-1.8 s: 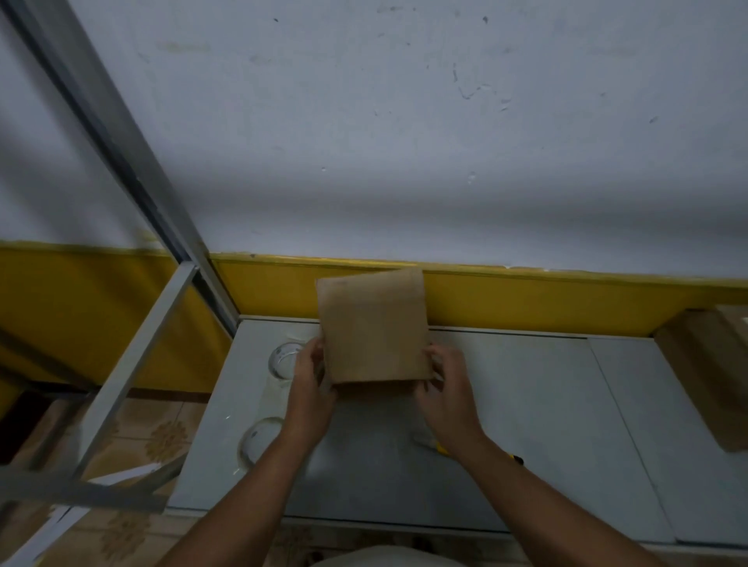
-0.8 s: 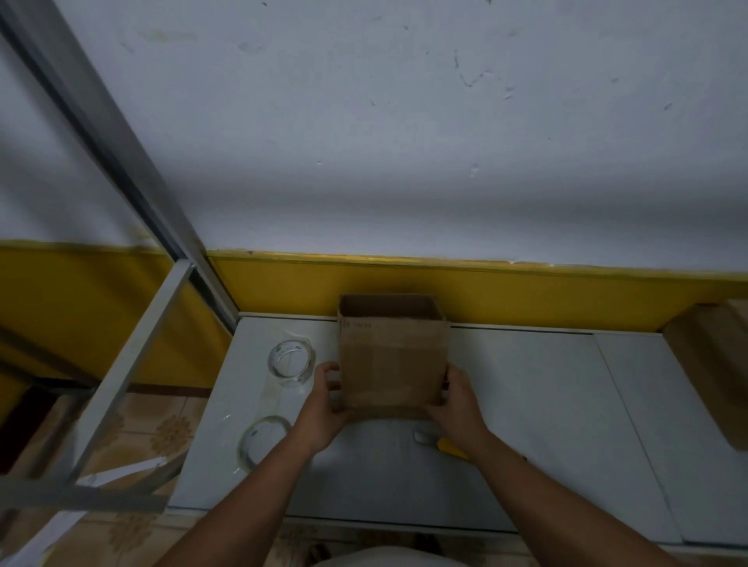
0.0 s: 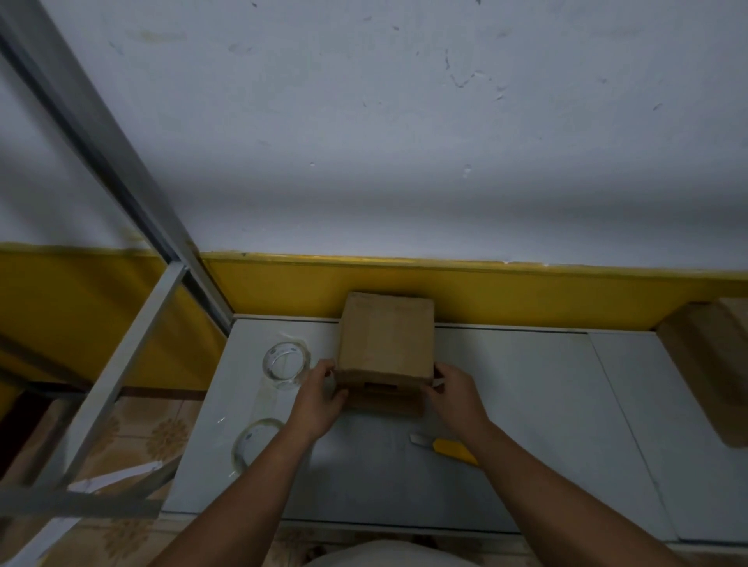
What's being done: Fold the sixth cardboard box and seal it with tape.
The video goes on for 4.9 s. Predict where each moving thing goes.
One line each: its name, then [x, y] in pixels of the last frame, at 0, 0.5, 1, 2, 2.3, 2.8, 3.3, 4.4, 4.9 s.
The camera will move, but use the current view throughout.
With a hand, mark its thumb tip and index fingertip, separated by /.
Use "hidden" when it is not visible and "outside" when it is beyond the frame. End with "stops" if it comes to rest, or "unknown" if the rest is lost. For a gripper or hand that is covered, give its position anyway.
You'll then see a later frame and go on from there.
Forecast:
small brown cardboard box: [386, 348] [385, 342] [388, 373] [384, 376] [385, 376] [379, 377] [378, 380] [384, 381] [384, 381]
yellowish roll of clear tape: [259, 444] [259, 444] [259, 444] [259, 444] [259, 444] [269, 437] [288, 372] [358, 322] [354, 330]
left hand: [343, 392]/[340, 373] [339, 370]/[348, 370] [345, 406]/[349, 386] [339, 348]/[357, 352] [344, 361]/[351, 353] [296, 438]/[269, 441] [301, 395]/[299, 392] [376, 343]/[370, 344] [372, 336]/[368, 346]
right hand: [420, 384]/[420, 368] [412, 386]/[419, 360] [426, 401]/[431, 379] [429, 360]/[420, 349] [419, 360]/[419, 345] [406, 343]/[405, 331] [390, 332]/[384, 325] [390, 318]/[388, 323] [378, 328]/[379, 331]

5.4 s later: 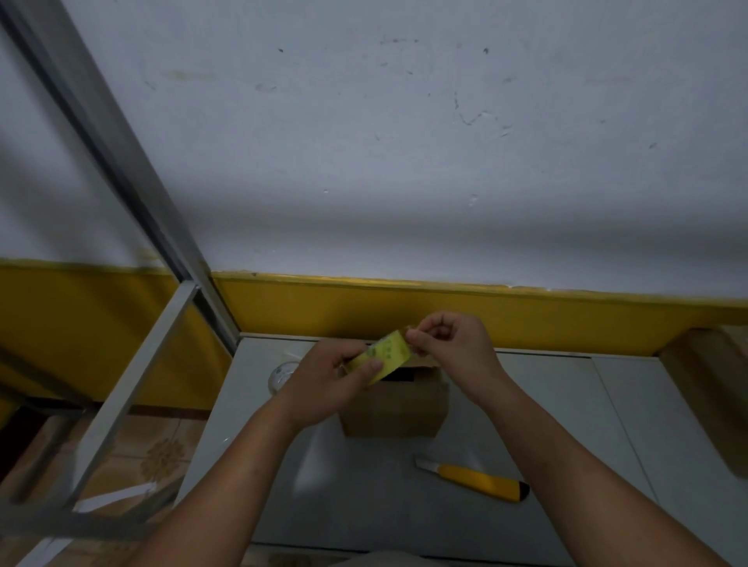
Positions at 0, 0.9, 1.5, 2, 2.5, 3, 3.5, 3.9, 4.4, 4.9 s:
small brown cardboard box: [395, 400] [395, 400] [398, 397] [396, 397] [387, 401] [384, 402] [378, 404] [378, 403] [374, 401] [420, 393]
yellowish roll of clear tape: [376, 357] [327, 381] [326, 385] [328, 373] [325, 371] [325, 373] [324, 374] [324, 376] [326, 377] [366, 386]
left hand: [381, 358]/[368, 378] [372, 359]/[347, 362] [370, 380]/[353, 393] [363, 370]/[353, 388] [356, 373]/[343, 390] [357, 377]/[340, 391] [353, 378]/[336, 391] [353, 378]/[336, 392] [354, 379]/[337, 393] [392, 370]/[376, 378]
right hand: [408, 333]/[416, 335] [475, 327]/[470, 333] [465, 366]/[462, 368] [457, 376]/[452, 377] [450, 397]/[448, 397] [438, 402]/[438, 404] [427, 411]/[442, 404] [427, 407]/[432, 393] [389, 445]/[414, 364] [459, 415]/[438, 347]

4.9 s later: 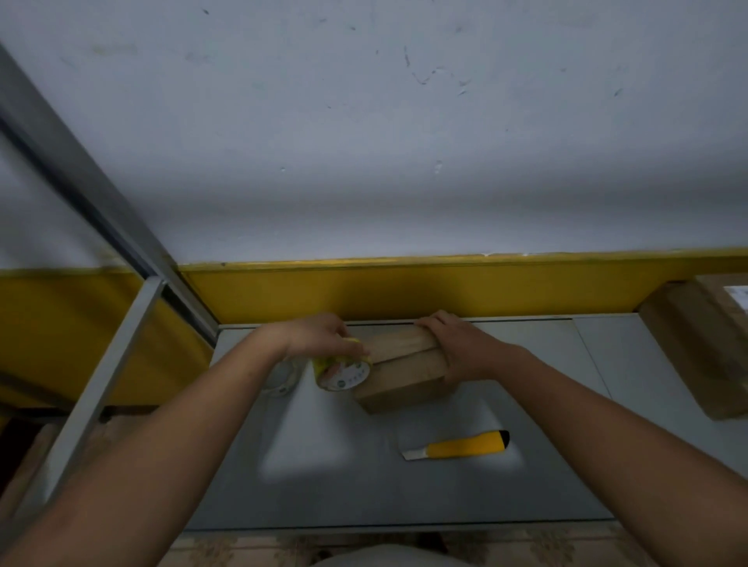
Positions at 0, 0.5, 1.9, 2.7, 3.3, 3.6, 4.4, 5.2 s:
small brown cardboard box: [401, 368] [409, 371] [429, 350] [440, 336] [447, 340] stops
yellowish roll of clear tape: [342, 367] [331, 371] [384, 393] [403, 412] [396, 413] [398, 413] [395, 416] [352, 422]
yellow utility knife: [459, 447] [459, 447] [459, 447] [459, 447] [463, 451] [491, 431] [443, 401] [476, 459]
left hand: [368, 348]/[354, 358] [356, 357]/[334, 375] [390, 377]/[378, 390] [418, 375]/[405, 354] [410, 377]/[408, 386] [408, 378]/[407, 388] [408, 381]/[412, 394] [368, 439]/[375, 424]
right hand: [441, 386]/[417, 321] [451, 387]/[429, 329] [439, 390]/[417, 318] [467, 345]/[435, 306] [471, 461]/[466, 438] [493, 440]/[491, 435] [436, 394]/[444, 408] [478, 463]/[476, 446]

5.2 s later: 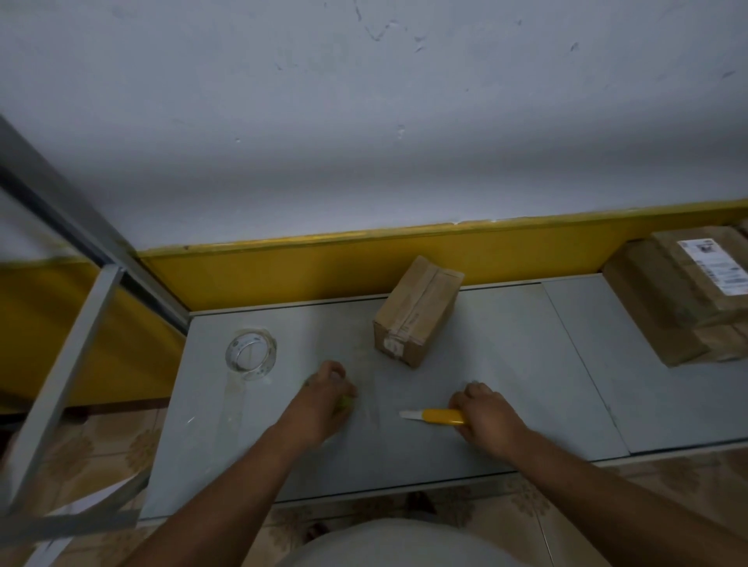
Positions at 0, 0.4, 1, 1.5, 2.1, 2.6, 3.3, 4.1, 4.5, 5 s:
small brown cardboard box: [417, 310] [417, 310] [417, 310] [422, 300] [391, 298] stops
yellowish roll of clear tape: [331, 396] [331, 400] [331, 409] [331, 409] [331, 409] [332, 409] [350, 352] [364, 361] [333, 348] [342, 344]
left hand: [349, 411]/[355, 396] [355, 419]/[359, 402] [375, 348]/[376, 327] [386, 338]/[388, 326] [397, 338]/[391, 330] [356, 403]/[342, 394] [374, 372]/[359, 371] [381, 346]/[354, 374] [367, 335]/[331, 357] [375, 335]/[335, 348]
right hand: [456, 424]/[454, 409] [402, 406]/[402, 394] [415, 333]/[418, 329] [404, 346]/[408, 334] [402, 342]/[403, 331] [399, 347]/[402, 334] [375, 358]/[369, 330] [429, 327]/[423, 335] [432, 325]/[427, 330] [432, 326]/[430, 335]

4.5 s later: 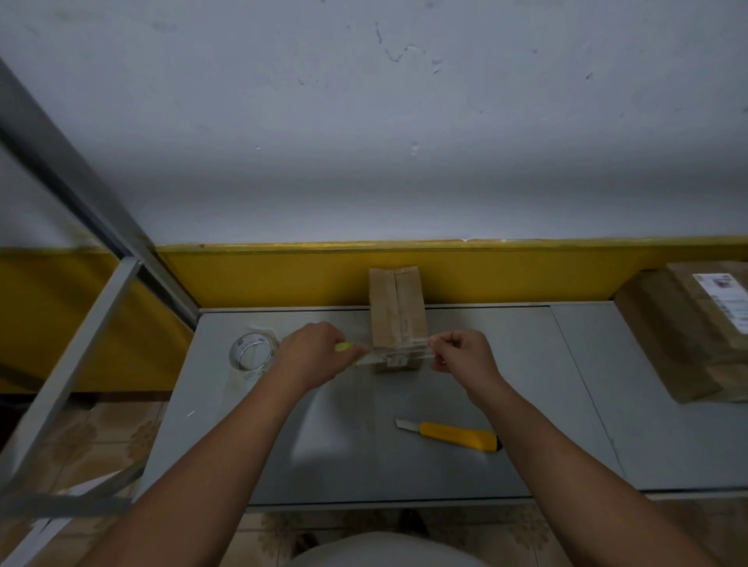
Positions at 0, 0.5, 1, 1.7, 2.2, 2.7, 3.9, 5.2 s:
small brown cardboard box: [397, 316] [397, 316] [397, 316] [409, 315] [404, 321] [405, 322] [406, 323] [418, 325]
yellowish roll of clear tape: [333, 354] [342, 351] [349, 350] [403, 368] [413, 389] [407, 404] [402, 413] [358, 412]
yellow utility knife: [452, 435] [452, 435] [452, 435] [452, 435] [452, 435] [452, 435] [458, 403] [465, 434]
left hand: [368, 344]/[331, 363] [376, 344]/[336, 355] [365, 343]/[342, 354] [431, 364]/[399, 382] [432, 367]/[418, 336] [424, 366]/[419, 334] [417, 380]/[417, 337] [382, 402]/[396, 359]
right hand: [434, 339]/[428, 344] [434, 341]/[431, 349] [435, 340]/[431, 343] [463, 322]/[452, 325] [448, 327]/[450, 320] [456, 323]/[457, 319] [462, 413]/[461, 417] [472, 448]/[470, 429]

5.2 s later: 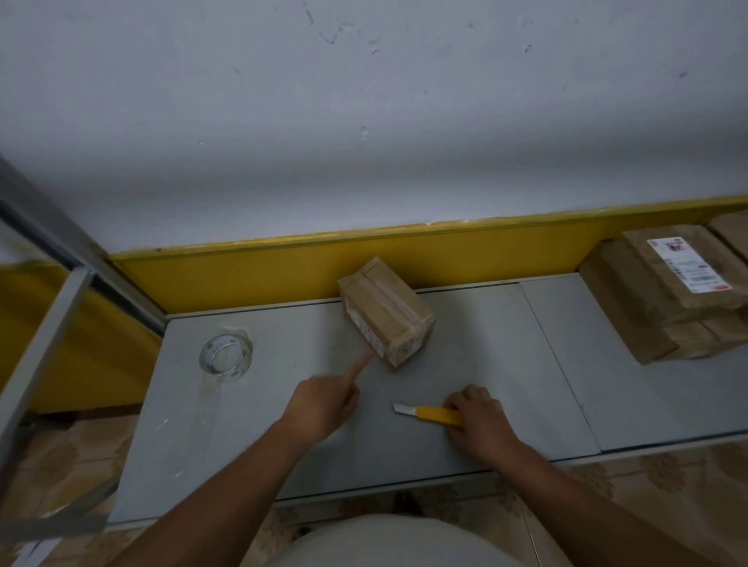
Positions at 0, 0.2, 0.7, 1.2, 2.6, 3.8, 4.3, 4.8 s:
small brown cardboard box: [387, 312] [387, 312] [387, 312] [377, 319] [374, 315] [370, 319] stops
left hand: [356, 391]/[366, 348] [356, 415]/[376, 383] [380, 357]/[380, 363] [361, 364]/[357, 355] [361, 353]/[348, 363] [350, 365]/[349, 369] [349, 371]/[347, 373] [353, 361]/[342, 365]
right hand: [448, 427]/[446, 410] [439, 421]/[445, 409] [455, 315]/[452, 306] [414, 336]/[414, 330] [401, 350]/[409, 352] [422, 341]/[412, 330] [408, 332]/[393, 327] [407, 358]/[393, 328]

